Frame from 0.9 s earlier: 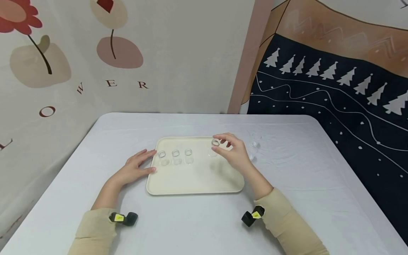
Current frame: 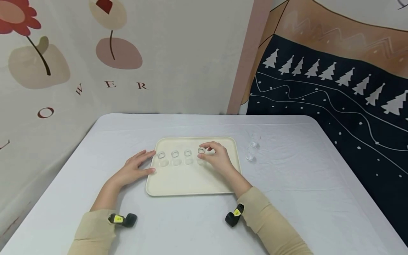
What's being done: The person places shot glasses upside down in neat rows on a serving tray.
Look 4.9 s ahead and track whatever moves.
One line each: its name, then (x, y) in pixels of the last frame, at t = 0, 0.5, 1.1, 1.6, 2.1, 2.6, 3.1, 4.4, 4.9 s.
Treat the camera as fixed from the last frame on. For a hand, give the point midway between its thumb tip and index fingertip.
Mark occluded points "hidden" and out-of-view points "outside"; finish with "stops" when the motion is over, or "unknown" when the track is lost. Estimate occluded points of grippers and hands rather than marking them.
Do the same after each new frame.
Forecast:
clear shot glass: (251, 154) (251, 154) (251, 154) (251, 154) (251, 154) (251, 154) (251, 154) (253, 151) (251, 145)
right hand: (193, 151) (193, 152) (205, 149) (225, 149) (243, 147) (247, 151) (246, 156) (247, 155) (246, 148)

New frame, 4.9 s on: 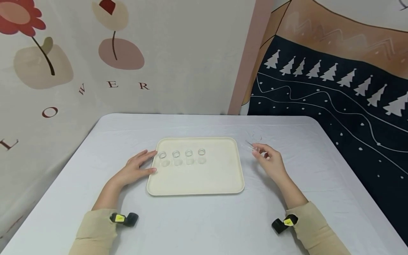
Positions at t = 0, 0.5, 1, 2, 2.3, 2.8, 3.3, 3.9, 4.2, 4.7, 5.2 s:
clear shot glass: (252, 146) (243, 146) (227, 145) (216, 155) stops
right hand: (247, 148) (241, 145) (223, 141) (207, 150) (206, 152) (211, 149) (234, 142) (252, 137) (255, 137) (253, 141) (250, 143)

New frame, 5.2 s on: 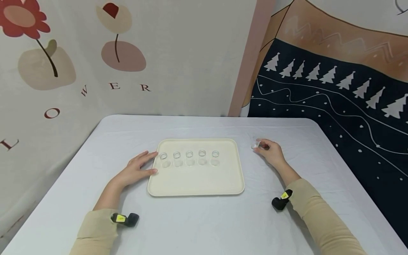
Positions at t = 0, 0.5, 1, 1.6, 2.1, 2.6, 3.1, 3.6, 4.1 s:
clear shot glass: (256, 142) (257, 142) (258, 142) (256, 143) (254, 142) (250, 145) (235, 150) (231, 156) (229, 158)
right hand: (251, 144) (251, 145) (254, 147) (254, 144) (254, 141) (246, 142) (229, 147) (224, 151) (223, 153)

